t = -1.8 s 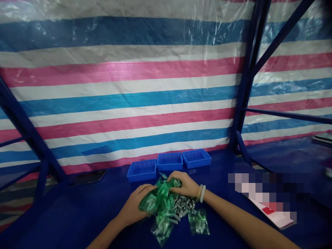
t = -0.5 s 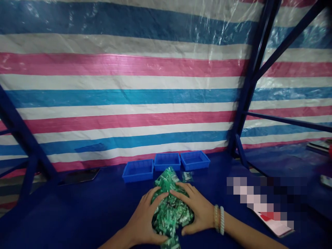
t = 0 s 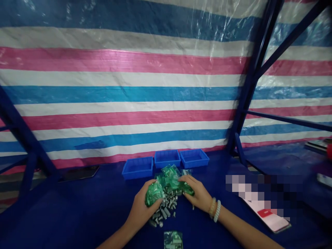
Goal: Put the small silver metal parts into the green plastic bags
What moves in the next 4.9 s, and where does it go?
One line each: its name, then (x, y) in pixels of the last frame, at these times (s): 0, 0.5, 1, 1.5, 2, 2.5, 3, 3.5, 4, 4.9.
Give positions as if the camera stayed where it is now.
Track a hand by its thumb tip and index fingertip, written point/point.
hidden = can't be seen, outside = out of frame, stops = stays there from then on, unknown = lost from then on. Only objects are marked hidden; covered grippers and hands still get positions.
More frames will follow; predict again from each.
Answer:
pile of green plastic bags: (167, 185) (160, 187) (163, 185) stops
small green plastic bag: (173, 240) (173, 240) (178, 211) hidden hidden hidden hidden hidden hidden hidden
blue plastic tray: (194, 158) (194, 158) (194, 158) (194, 158) (194, 158) (189, 155) stops
small silver metal part: hidden hidden hidden hidden hidden hidden hidden hidden (169, 190) (178, 165)
left hand: (158, 198)/(157, 182) (143, 202)/(152, 178) (140, 190)/(147, 178) (151, 172)/(152, 160) (153, 165)/(157, 162) (151, 164)/(155, 163) (166, 218)/(167, 207) (171, 218)/(172, 216) (167, 189)/(163, 187) (163, 192)/(170, 189)
right hand: (187, 194)/(178, 182) (185, 208)/(179, 184) (183, 201)/(176, 202) (178, 164)/(171, 159) (175, 159)/(170, 158) (189, 158)/(184, 157) (177, 182)/(171, 183) (178, 181)/(172, 180) (170, 193)/(167, 189) (180, 167)/(179, 164)

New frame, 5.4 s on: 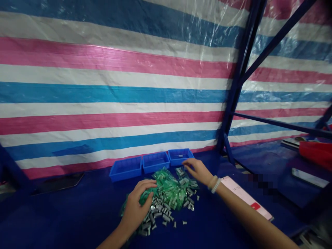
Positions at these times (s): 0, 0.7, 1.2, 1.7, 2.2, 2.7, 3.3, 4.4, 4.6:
small silver metal part: hidden (190, 195) (167, 185) (169, 182) (178, 156) hidden hidden hidden hidden
small silver metal part: hidden hidden hidden hidden hidden (190, 190) (181, 183) (166, 189) (169, 192)
left hand: (152, 192)/(157, 188) (155, 193)/(162, 191) (164, 197)/(167, 187) (161, 205)/(167, 204) (159, 200)/(165, 199) (158, 197)/(164, 197) (160, 197)/(167, 187) (162, 201)/(164, 190) (162, 204)/(166, 192)
right hand: (186, 165)/(183, 165) (193, 196)/(192, 197) (167, 187)/(164, 186) (165, 189)/(170, 184) (181, 154)/(178, 150) (192, 189)/(193, 189) (184, 185)/(183, 183) (170, 192)/(168, 192) (166, 197)/(168, 192)

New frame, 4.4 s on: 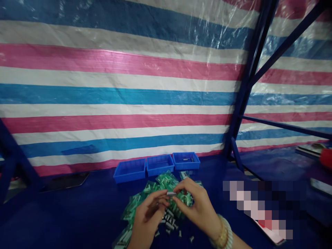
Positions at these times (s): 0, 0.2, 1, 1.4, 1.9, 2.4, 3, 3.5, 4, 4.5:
pile of green plastic bags: (161, 187) (161, 187) (161, 187) (168, 193) (167, 189) (160, 194) (156, 195) (156, 195) (157, 190) (156, 187)
small silver metal part: (171, 194) (174, 197) (190, 160) hidden hidden hidden hidden hidden hidden hidden
left hand: (166, 207)/(168, 195) (166, 210)/(171, 197) (159, 196)/(164, 183) (184, 214)/(181, 185) (175, 178)/(175, 176) (152, 187)/(154, 183) (152, 199)/(156, 189) (145, 192)/(153, 188) (154, 181)/(157, 182) (163, 190)/(164, 178)
right hand: (175, 198)/(173, 197) (170, 202)/(173, 197) (192, 178)/(185, 169) (197, 193)/(179, 176) (192, 176)/(185, 174) (191, 184)/(184, 173) (171, 197)/(161, 184) (180, 180)/(179, 176) (193, 191)/(189, 192) (177, 186)/(176, 182)

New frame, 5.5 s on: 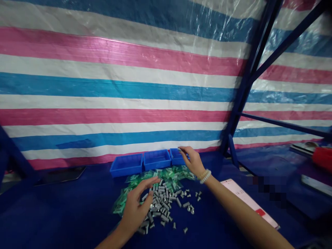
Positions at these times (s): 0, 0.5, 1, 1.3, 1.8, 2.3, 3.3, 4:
small silver metal part: (179, 149) (176, 156) hidden hidden hidden hidden hidden hidden
small silver metal part: hidden hidden hidden (176, 195) (172, 187) (173, 186) hidden hidden
small silver metal part: hidden hidden hidden hidden hidden hidden (171, 196) (168, 190)
left hand: (151, 192)/(157, 179) (146, 166)/(148, 162) (144, 169)/(148, 159) (157, 183)/(164, 174) (167, 200)/(172, 187) (161, 198)/(169, 189) (156, 192)/(162, 185) (161, 198)/(166, 189)
right hand: (181, 153)/(178, 150) (183, 160)/(178, 159) (180, 182)/(177, 182) (179, 195)/(178, 193) (170, 190)/(171, 189) (169, 190)/(172, 186) (175, 198)/(174, 197) (171, 193)/(171, 190)

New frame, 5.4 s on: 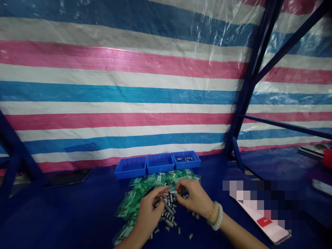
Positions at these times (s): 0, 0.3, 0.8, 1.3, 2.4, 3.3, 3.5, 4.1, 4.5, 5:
small silver metal part: (173, 192) (171, 198) (173, 180) hidden hidden hidden hidden hidden hidden hidden
small silver metal part: hidden hidden hidden hidden hidden hidden hidden hidden (168, 188) (167, 196)
left hand: (163, 202)/(170, 189) (169, 204)/(175, 198) (161, 198)/(168, 190) (160, 195)/(167, 189) (166, 201)/(170, 191) (149, 195)/(158, 189) (150, 195)/(158, 189) (149, 196)/(158, 190) (157, 197)/(162, 186) (164, 202)/(168, 201)
right hand: (178, 194)/(176, 194) (173, 201)/(170, 201) (175, 183)/(173, 179) (188, 185)/(184, 186) (168, 195)/(171, 193) (171, 189)/(169, 190) (167, 182)/(167, 184) (167, 186)/(167, 185) (170, 189)/(169, 186) (170, 199)/(167, 200)

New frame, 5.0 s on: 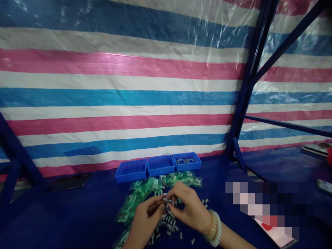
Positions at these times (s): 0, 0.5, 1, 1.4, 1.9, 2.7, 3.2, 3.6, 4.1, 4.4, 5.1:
small silver metal part: (167, 200) (168, 196) (183, 160) hidden hidden hidden hidden hidden hidden hidden hidden
small silver metal part: hidden hidden hidden hidden (162, 184) (166, 194) (182, 159) hidden hidden hidden hidden
left hand: (165, 206)/(168, 205) (165, 207)/(166, 197) (151, 189)/(158, 180) (149, 187)/(152, 187) (145, 185)/(149, 182) (159, 203)/(164, 191) (145, 190)/(148, 178) (141, 190)/(148, 186) (141, 190)/(147, 187) (140, 190)/(148, 187) (167, 196)/(168, 184)
right hand: (171, 202)/(167, 203) (172, 200)/(170, 199) (186, 161)/(183, 156) (164, 186)/(163, 188) (165, 185)/(165, 186) (169, 198)/(170, 194) (184, 160)/(182, 155) (158, 185)/(156, 189) (162, 187)/(156, 188) (155, 186)/(154, 189) (172, 184)/(166, 180)

